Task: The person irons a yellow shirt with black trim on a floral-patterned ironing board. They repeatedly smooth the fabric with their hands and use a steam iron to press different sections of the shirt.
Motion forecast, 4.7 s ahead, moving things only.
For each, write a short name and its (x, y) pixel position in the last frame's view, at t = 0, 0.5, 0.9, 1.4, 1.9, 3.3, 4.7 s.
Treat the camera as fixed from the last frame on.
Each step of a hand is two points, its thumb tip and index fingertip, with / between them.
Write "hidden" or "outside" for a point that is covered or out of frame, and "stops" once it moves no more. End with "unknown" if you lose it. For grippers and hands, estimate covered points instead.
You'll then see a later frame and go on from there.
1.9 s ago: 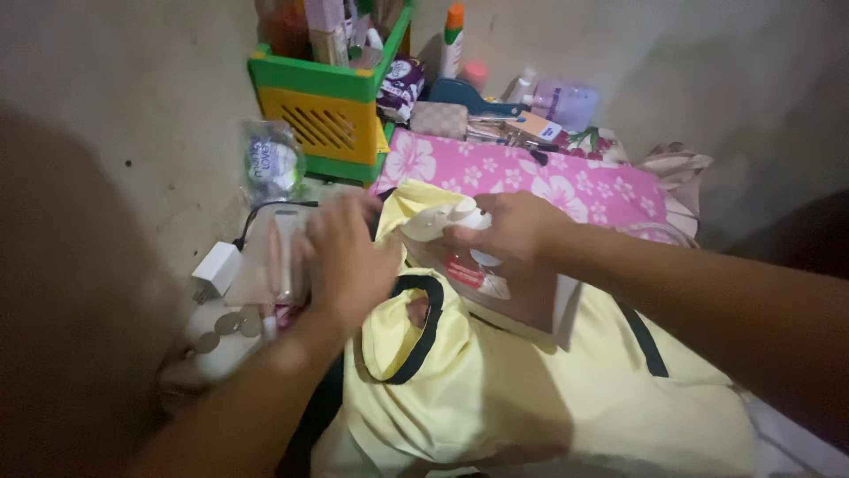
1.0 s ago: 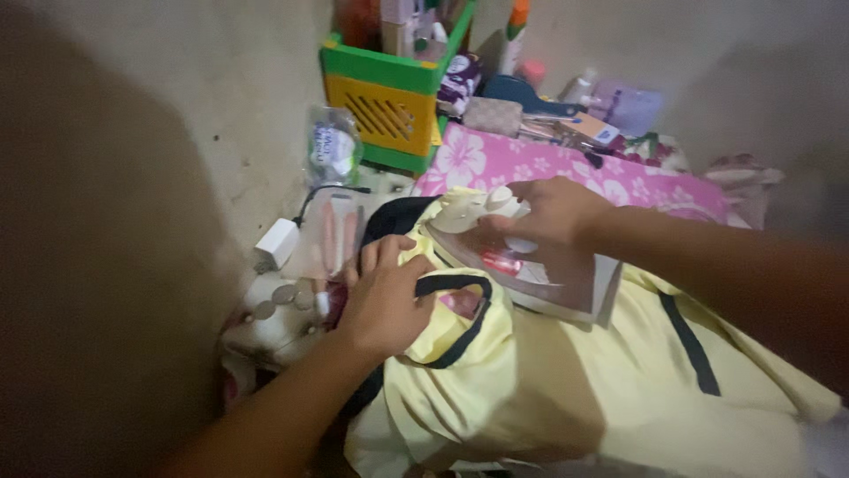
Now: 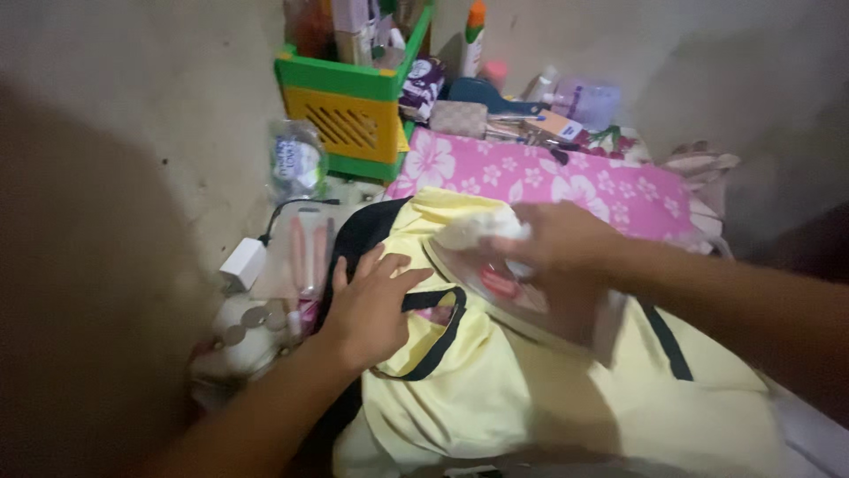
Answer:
white and pink steam iron: (528, 284) (570, 287) (639, 344) (686, 327) (641, 315) (599, 306) (628, 348)
yellow shirt with black trim: (531, 365) (541, 361) (527, 353) (532, 355) (516, 353) (523, 364) (525, 360)
left hand: (397, 316)/(424, 271) (447, 312)/(468, 280) (429, 306)/(445, 285) (423, 341)/(444, 311) (428, 206)/(411, 220) (437, 222)/(436, 197) (459, 351)/(466, 297)
right hand: (517, 273)/(481, 242) (549, 283)/(519, 235) (611, 295)/(636, 254) (655, 277)/(675, 262) (611, 265)/(649, 239) (566, 269)/(600, 247) (610, 330)/(591, 285)

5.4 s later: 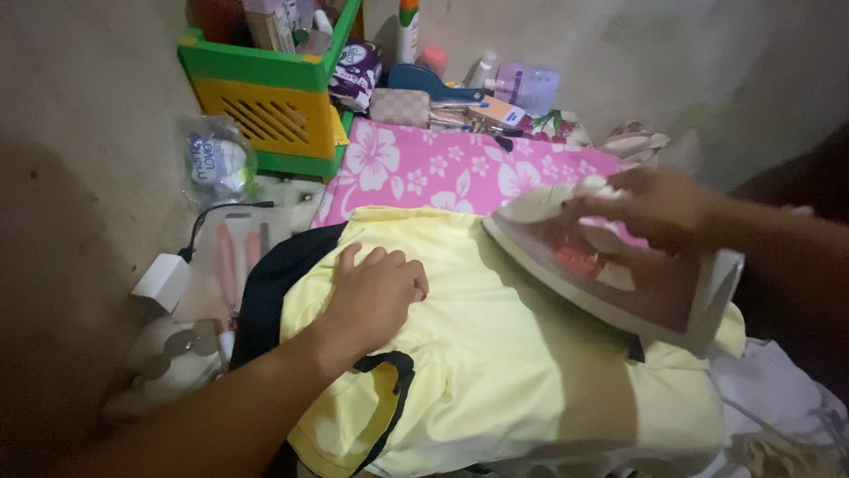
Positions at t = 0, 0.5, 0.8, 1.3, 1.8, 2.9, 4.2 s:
white and pink steam iron: (610, 266) (629, 242) (610, 251) (572, 263) (501, 252) (458, 239) (542, 253)
yellow shirt with black trim: (484, 352) (491, 349) (483, 347) (480, 359) (491, 356) (503, 354) (485, 350)
left hand: (413, 293)/(417, 298) (396, 249)/(383, 214) (382, 199)/(379, 218) (360, 230)/(338, 243) (339, 242)/(319, 244) (335, 237)/(324, 239) (320, 234)/(303, 217)
right hand: (608, 237)/(568, 215) (598, 213)/(623, 176) (588, 225)/(608, 186) (541, 241)/(555, 214) (470, 227)/(490, 197) (421, 218)/(445, 188) (516, 228)/(539, 203)

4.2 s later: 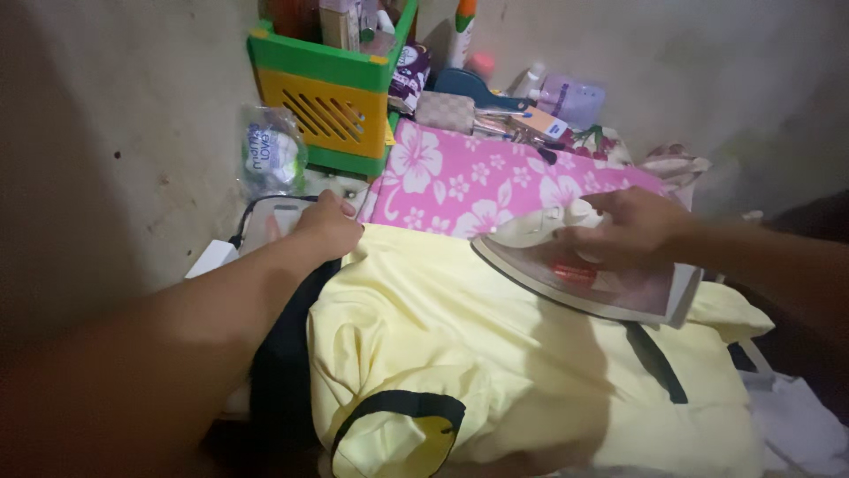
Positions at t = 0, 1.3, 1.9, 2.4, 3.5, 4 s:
white and pink steam iron: (589, 266) (566, 297) (778, 261) outside (821, 271) (731, 290)
yellow shirt with black trim: (517, 358) (507, 369) (516, 363) (518, 358) (505, 319) (541, 319)
left hand: (360, 227)/(344, 209) (392, 312)/(404, 242) (414, 307)/(416, 283) (415, 300)/(416, 264) (445, 203)/(420, 180) (533, 211)/(500, 203)
right hand: (566, 238)/(587, 214) (534, 236)/(579, 232) (804, 213)/(774, 206) outside (836, 196)/(818, 223) (720, 226)/(733, 251)

